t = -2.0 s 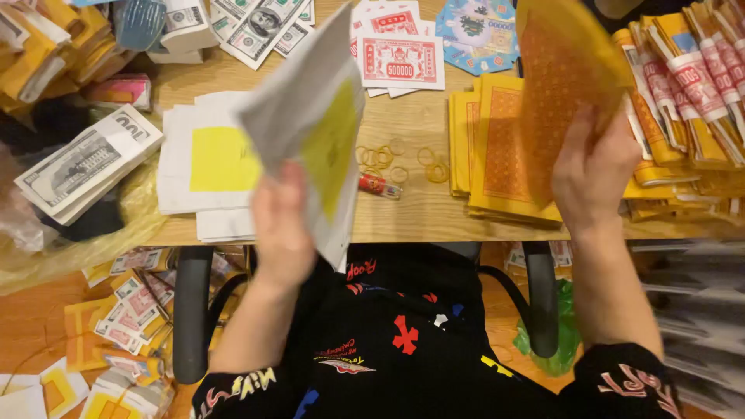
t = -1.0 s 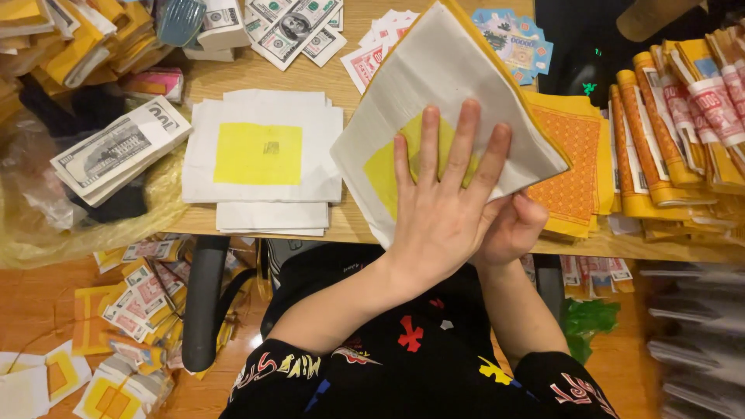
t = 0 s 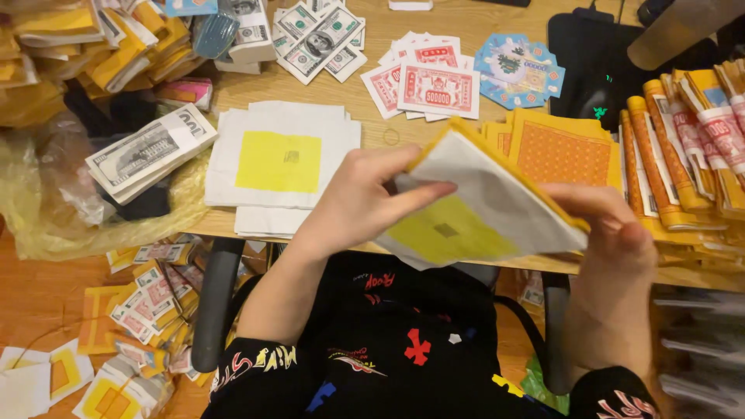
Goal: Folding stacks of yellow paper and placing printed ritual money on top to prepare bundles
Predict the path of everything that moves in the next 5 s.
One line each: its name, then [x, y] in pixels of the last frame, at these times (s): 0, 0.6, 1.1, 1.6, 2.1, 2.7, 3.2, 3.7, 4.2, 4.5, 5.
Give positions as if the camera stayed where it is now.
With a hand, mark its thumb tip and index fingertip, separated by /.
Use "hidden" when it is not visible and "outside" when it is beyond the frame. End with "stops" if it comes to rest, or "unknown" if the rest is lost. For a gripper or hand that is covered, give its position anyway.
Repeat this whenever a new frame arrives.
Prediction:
white paper stack with yellow square: [471, 207] [498, 188] [489, 159] [481, 136] hidden hidden hidden hidden hidden hidden hidden
yellow paper stack with orange pattern: [503, 165] [506, 124] [522, 260] [438, 177] [450, 162] [511, 150] [490, 150] [466, 149] [415, 140] [393, 144] [374, 137]
imitation hundred-dollar bill: [320, 43] [320, 43] [320, 43] [320, 43] [320, 43] [329, 31] outside [468, 158] [415, 148] [392, 149] [372, 146]
left hand: [449, 192]/[443, 181] [412, 199]/[417, 158] [379, 251]/[439, 204] [432, 182]/[426, 159] [444, 187]/[429, 138] [341, 61]/[328, 24] [382, 23]/[379, 28] [449, 163]/[474, 166] [408, 152]/[410, 134] [386, 156]/[391, 138] [367, 152]/[369, 136]
right hand: [635, 230]/[538, 196] [567, 172]/[571, 145] [587, 223]/[547, 220] [512, 118]/[464, 108] [429, 157]/[436, 153] [502, 144]/[495, 126] [505, 135]/[481, 119] [484, 133]/[479, 112] [489, 57]/[473, 47] [518, 89]/[514, 65] [531, 50]/[531, 45]

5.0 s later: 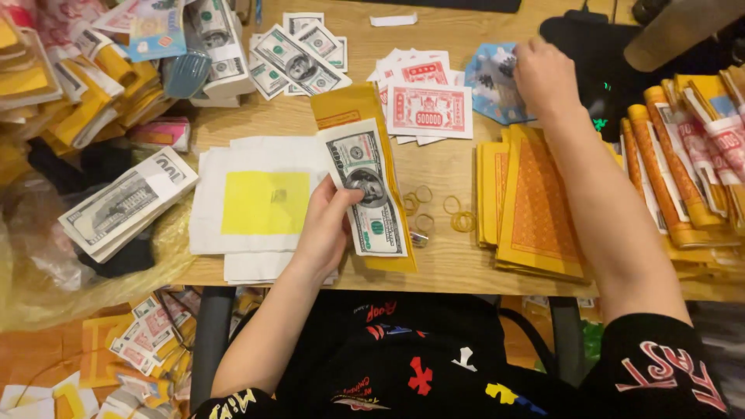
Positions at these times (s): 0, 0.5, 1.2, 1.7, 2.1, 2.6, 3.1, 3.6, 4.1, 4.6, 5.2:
yellow paper stack with orange pattern: [365, 177] [401, 178] [331, 189] [337, 184] [377, 193] [390, 204] [385, 196] [393, 213] [365, 229] [398, 247] [419, 260]
imitation hundred-dollar bill: [364, 190] [393, 200] [328, 202] [330, 195] [367, 204] [383, 226] [379, 234] [397, 245] [372, 259] [402, 279] [423, 294]
blue ritual banknote: [503, 79] [440, 141] [349, 156] hidden hidden hidden hidden hidden hidden hidden hidden
red and white ritual banknote: [430, 111] [430, 111] [421, 112] [447, 89] [425, 225] [425, 220] [393, 230] [406, 238] [383, 256] [412, 273] [431, 284]
rubber band: hidden hidden hidden hidden hidden hidden hidden hidden [462, 203] [459, 224] [467, 245]
left hand: [359, 194]/[361, 176] [391, 193]/[392, 165] [326, 204]/[323, 182] [328, 195]/[325, 161] [364, 184]/[366, 152] [393, 203]/[390, 171] [386, 218]/[382, 196] [392, 222]/[399, 195] [362, 229]/[365, 208] [394, 243]/[402, 221] [415, 250]/[421, 226]
right hand: [525, 64]/[525, 58] [418, 175]/[424, 188] [431, 147]/[413, 100] [454, 93]/[446, 91] [428, 214]/[403, 167] [424, 209]/[415, 163] [398, 212]/[420, 196] [449, 211]/[438, 182] [458, 209]/[459, 205] [461, 224]/[456, 224] [473, 232]/[453, 232]

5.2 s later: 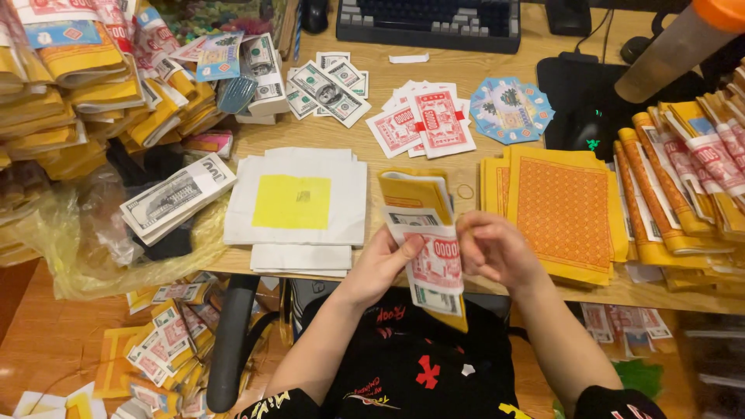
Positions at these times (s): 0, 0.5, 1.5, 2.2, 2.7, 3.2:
yellow paper stack with orange pattern: [425, 247] [434, 222] [475, 197] [434, 199] [446, 188] [409, 193]
imitation hundred-dollar bill: [426, 258] [434, 240] [449, 218] [427, 223] [443, 207] [410, 207]
red and white ritual banknote: [434, 258] [437, 242] [439, 220] [435, 226] [447, 209] [416, 208]
rubber band: [470, 242] [461, 231] [390, 216] [440, 224] [446, 211] [415, 210]
left hand: [422, 236]/[428, 218] [432, 235]/[417, 205] [380, 208]/[394, 210] [424, 200]/[421, 183] [432, 204]/[423, 191] [386, 169]/[391, 156]
right hand: [475, 230]/[458, 230] [440, 232]/[447, 203] [468, 212]/[488, 183] [449, 206]/[445, 191] [453, 192]/[452, 182] [417, 207]/[419, 207]

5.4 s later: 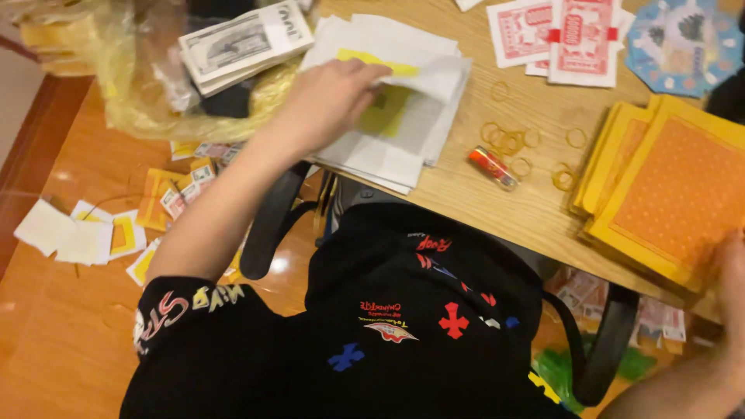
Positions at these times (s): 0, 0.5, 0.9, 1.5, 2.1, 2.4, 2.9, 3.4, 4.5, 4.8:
white paper stack with yellow square: [382, 95] [372, 59] [424, 106] [533, 184] [599, 195] [645, 204] [611, 212] hidden hidden hidden
yellow paper stack with orange pattern: [675, 192] [684, 200] [693, 197] [633, 195] [614, 183] outside [721, 132] [656, 298] [632, 181] [739, 182]
left hand: [373, 91]/[386, 72] [342, 43]/[342, 12] [402, 102]/[415, 74] [553, 147]/[585, 144] [568, 167]/[574, 143] [615, 275]/[682, 247] [537, 174]/[536, 134] [513, 251]/[552, 276] [595, 203]/[596, 147] [577, 71]/[597, 35]
right hand: [740, 234]/[726, 261] [724, 217]/outside [743, 211]/outside [728, 197]/outside [688, 183]/[718, 158] outside/[679, 205] [737, 235]/outside outside/[729, 282] [627, 164]/[646, 148] [726, 178]/[738, 148]

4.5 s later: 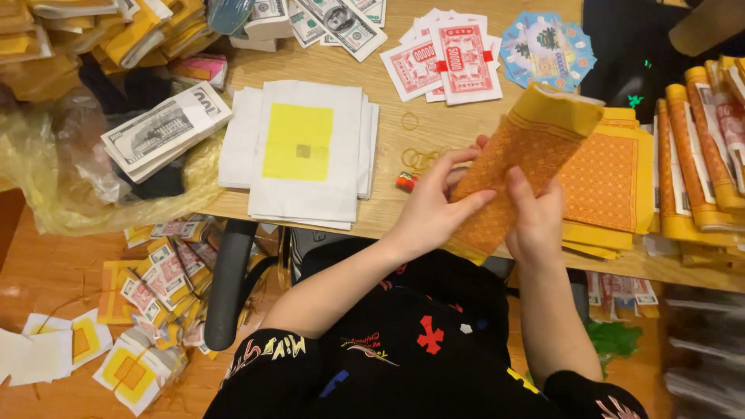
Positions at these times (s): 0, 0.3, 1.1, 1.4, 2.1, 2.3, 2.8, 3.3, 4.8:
yellow paper stack with orange pattern: [521, 172] [595, 155] [608, 150] [615, 154] [555, 111] [527, 110] [456, 123] [397, 117] [358, 129]
imitation hundred-dollar bill: [342, 20] [342, 20] [347, 24] [348, 19] [507, 41] [521, 101] [462, 122] [397, 112] [352, 124]
red and white ritual banknote with red band: [466, 61] [466, 61] [466, 61] [466, 61] [466, 61] [466, 61] [466, 61] [466, 61] [472, 5]
left hand: [495, 197]/[483, 151] [453, 93]/[459, 64] [330, 20]/[351, 1] [333, 20]/outside [488, 70]/[480, 78] [493, 114]/[484, 116] [453, 123]/[447, 104] [393, 117]/[395, 101] [350, 126]/[351, 112]
right hand: [511, 159]/[524, 143] [580, 154]/[589, 128] [599, 145]/[608, 126] [605, 150]/[616, 129] [554, 102]/[601, 70] [567, 92]/[565, 62] [528, 54]/[495, 58] [524, 74]/[556, 38] [478, 30]/[476, 49]

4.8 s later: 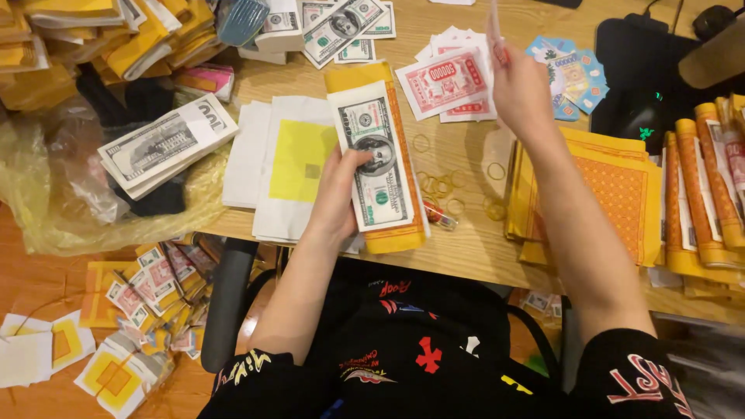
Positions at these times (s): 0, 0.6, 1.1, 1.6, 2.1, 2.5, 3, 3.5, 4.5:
yellow paper stack with orange pattern: [376, 157] [425, 183] [425, 177] [439, 186] [398, 201] [410, 213] [414, 218] [417, 218] [441, 239]
imitation hundred-dollar bill: [374, 156] [424, 183] [426, 199] [439, 205] [395, 207] [406, 218] [410, 222] [412, 221] [434, 239]
red and white ritual banknote with red band: [496, 33] [463, 180] [437, 203] [448, 208] [405, 209] [417, 220] [421, 223] [423, 223] [446, 238]
rubber band: hidden hidden hidden hidden [487, 208] [498, 192] [495, 189] [483, 184] [472, 217]
left hand: [369, 154]/[369, 138] [399, 155]/[420, 149] [422, 195]/[410, 163] [435, 198]/[435, 168] [382, 191]/[393, 178] [404, 195]/[416, 184] [404, 200]/[418, 190] [405, 201]/[419, 193] [426, 212]/[440, 209]
right hand: [501, 59]/[497, 78] [462, 210]/[429, 188] [489, 212]/[485, 165] [500, 206]/[470, 173] [488, 213]/[483, 208] [499, 181]/[495, 176] [493, 180]/[488, 169] [490, 187]/[487, 168] [462, 221]/[458, 208]

